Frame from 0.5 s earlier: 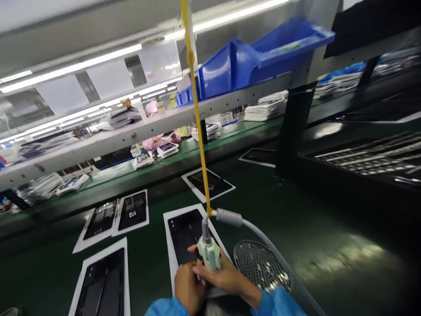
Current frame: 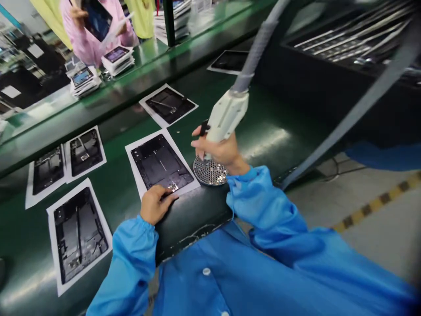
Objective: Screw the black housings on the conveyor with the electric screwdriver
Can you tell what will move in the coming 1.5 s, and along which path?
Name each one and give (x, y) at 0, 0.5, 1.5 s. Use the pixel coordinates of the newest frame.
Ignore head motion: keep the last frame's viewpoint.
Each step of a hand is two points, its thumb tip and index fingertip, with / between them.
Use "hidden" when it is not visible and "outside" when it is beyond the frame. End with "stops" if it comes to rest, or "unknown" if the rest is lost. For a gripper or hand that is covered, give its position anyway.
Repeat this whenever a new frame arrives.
pale green electric screwdriver: (225, 118) (217, 124) (220, 123)
left hand: (174, 193)/(172, 193) (172, 195)/(171, 195) (143, 186)/(137, 191)
right hand: (187, 145)/(192, 138) (190, 140)/(195, 134) (178, 152)/(182, 143)

